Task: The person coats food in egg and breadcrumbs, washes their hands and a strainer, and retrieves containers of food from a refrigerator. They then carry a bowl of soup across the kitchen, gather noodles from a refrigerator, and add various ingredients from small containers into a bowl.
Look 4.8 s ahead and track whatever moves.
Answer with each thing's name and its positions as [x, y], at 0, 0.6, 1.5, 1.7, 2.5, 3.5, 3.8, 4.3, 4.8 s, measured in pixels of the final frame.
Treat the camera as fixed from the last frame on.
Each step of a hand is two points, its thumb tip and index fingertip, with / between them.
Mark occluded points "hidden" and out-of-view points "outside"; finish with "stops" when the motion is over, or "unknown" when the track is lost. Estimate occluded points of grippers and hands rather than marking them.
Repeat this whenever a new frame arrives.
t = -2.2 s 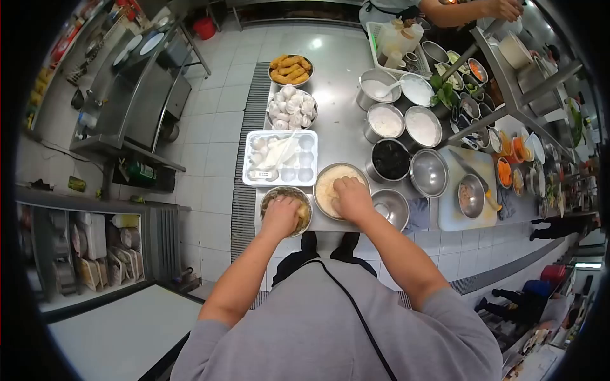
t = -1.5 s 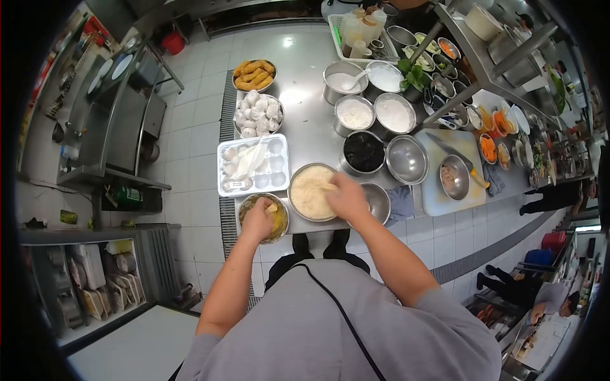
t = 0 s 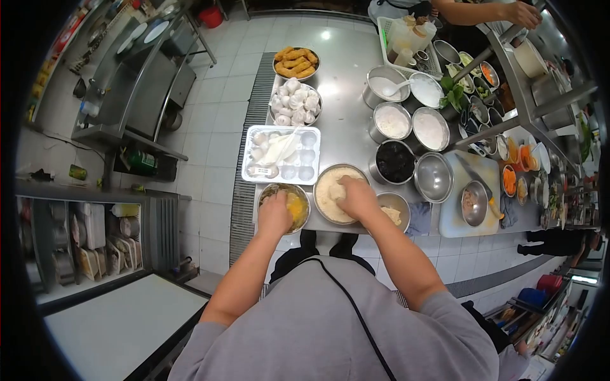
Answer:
pale food strip: [336, 192] [343, 193] [378, 213] [385, 214] [385, 214] [385, 214] [385, 214] hidden hidden
pale food strip: hidden [285, 193] [275, 196] [277, 195] [334, 188] [336, 194] [345, 191] [390, 206] hidden
pale food strip: hidden hidden hidden hidden hidden hidden [294, 211] [287, 207] [333, 196]
left hand: [284, 205]/[285, 197] [286, 197]/[284, 192] [278, 200]/[276, 191] [281, 198]/[278, 190] [280, 210]/[280, 200] [287, 215]/[285, 208] [292, 212]/[288, 208] [290, 209]/[290, 200] [320, 195]/[322, 183]
right hand: [342, 196]/[345, 186] [344, 194]/[347, 185] [372, 210]/[377, 193] [341, 204]/[339, 181] [341, 197]/[344, 187] [343, 195]/[346, 183] [347, 196]/[349, 183] [344, 208]/[340, 187] [353, 182]/[357, 173]

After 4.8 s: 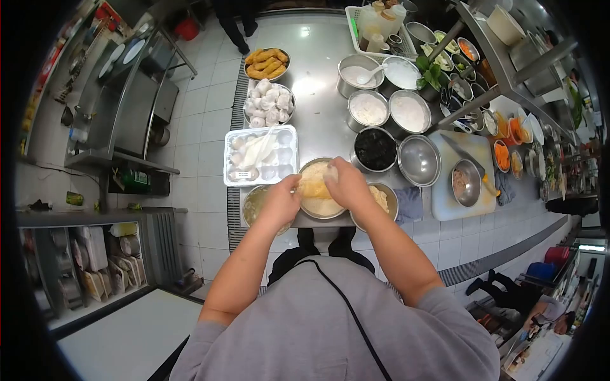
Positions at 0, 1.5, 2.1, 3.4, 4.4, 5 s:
steel bowl of beaten egg: [260, 208] [265, 210] [301, 196] [316, 187] [359, 54] [347, 55]
steel bowl of breadcrumbs: [323, 189] [323, 189] [323, 189] [323, 189] [353, 69] [342, 67]
small steel bowl: [379, 204] [379, 204] [379, 204] [313, 49] [302, 40] [302, 40]
pale food strip: [313, 190] [315, 186] [370, 193] hidden hidden hidden
left hand: [298, 191]/[299, 178] [240, 208]/[236, 201] [278, 201]/[272, 204] [295, 208]/[295, 211] [333, 79]/[333, 89] [111, 215]/[113, 212]
right hand: [330, 174]/[334, 164] [318, 188]/[320, 173] [379, 200]/[387, 187] [317, 54]/[321, 56] [395, 98]/[390, 91] [160, 180]/[161, 175]

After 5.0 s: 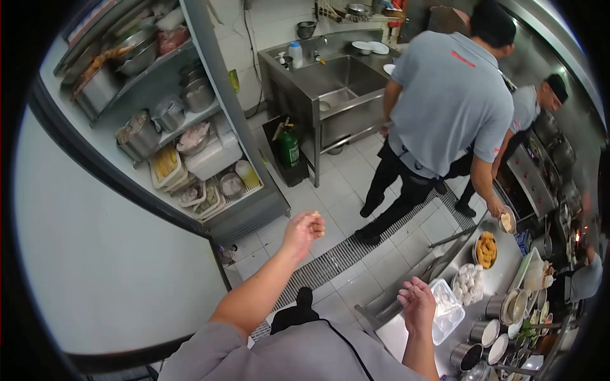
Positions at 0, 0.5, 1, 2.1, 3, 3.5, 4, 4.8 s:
mesh strainer with black handle: [306, 30] [306, 30] [306, 30] [306, 30] [306, 30] [306, 30] [316, 32] [356, 45]
left hand: [315, 213]/[318, 213] [293, 130]/[296, 131] [313, 53]/[315, 56] [323, 55]/[323, 54] [318, 53]/[321, 53] [323, 85]/[324, 87] [326, 89]/[327, 91] [303, 200]/[301, 200]
right hand: [417, 285]/[415, 277] [406, 213]/[403, 210] [370, 85]/[368, 85] [321, 55]/[318, 58] [318, 52]/[316, 54] [306, 37]/[312, 25] [326, 33]/[329, 30] [357, 76]/[349, 64]

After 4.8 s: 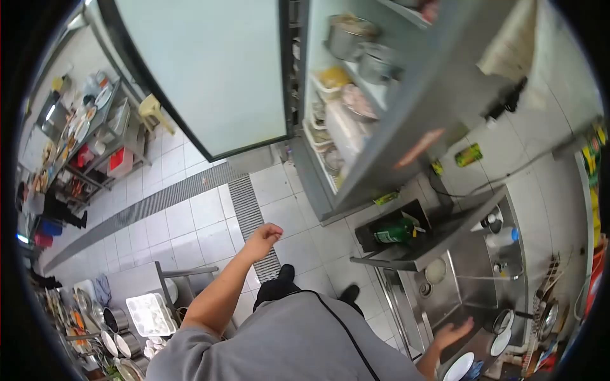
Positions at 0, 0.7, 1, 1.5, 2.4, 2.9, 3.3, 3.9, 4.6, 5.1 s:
small plastic bag of seafood: hidden hidden hidden [277, 174] [504, 326] [503, 322] [502, 322] [506, 315] [495, 370] hidden
left hand: [279, 235]/[281, 233] [237, 210]/[237, 209] [228, 201]/[228, 201] [276, 165]/[278, 158] [511, 315]/[508, 318] [509, 313]/[508, 317] [508, 313]/[508, 317] [507, 316]/[508, 313] [487, 292]/[487, 289] [496, 274]/[495, 270]
right hand: [453, 324]/[471, 315] [322, 129]/[333, 127] [327, 138]/[340, 139] [282, 179]/[294, 154] [518, 322]/[514, 322] [515, 313]/[511, 315] [514, 313]/[509, 316] [505, 319]/[505, 318] [495, 373]/[494, 371] [519, 308]/[521, 304]

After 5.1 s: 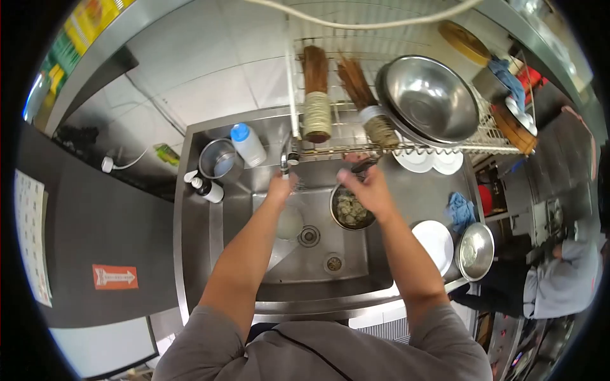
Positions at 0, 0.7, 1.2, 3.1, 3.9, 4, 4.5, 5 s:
mesh strainer with black handle: [353, 206] [292, 191] [324, 228] hidden hidden hidden hidden hidden
large empty steel bowl: [431, 99] [431, 99] [431, 99] hidden hidden outside outside hidden
left hand: [293, 174]/[291, 168] [268, 186]/[264, 172] [291, 183]/[289, 174] outside/[191, 380] outside outside outside unknown
right hand: [347, 171]/[351, 157] [311, 157]/[313, 166] [330, 177]/[333, 190] outside/[141, 378] outside outside outside outside

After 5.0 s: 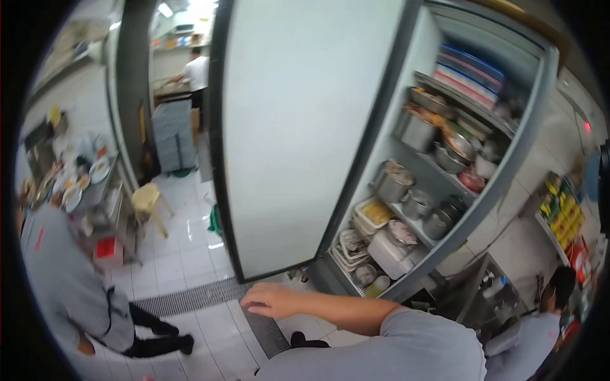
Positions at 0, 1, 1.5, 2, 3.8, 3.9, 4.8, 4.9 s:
clear food container with pink lid: [463, 90] [463, 90] [463, 90] [463, 90] hidden [461, 75] [457, 75] [465, 82]
clear food container with blue lid: [467, 78] [467, 78] [456, 73] hidden hidden hidden [453, 51] [466, 67]
left hand: [163, 367]/[150, 360] [452, 66]/[457, 52] [461, 63]/[467, 50] unknown
right hand: [260, 296]/[254, 289] [495, 80]/[496, 71] [481, 83]/[479, 71] unknown

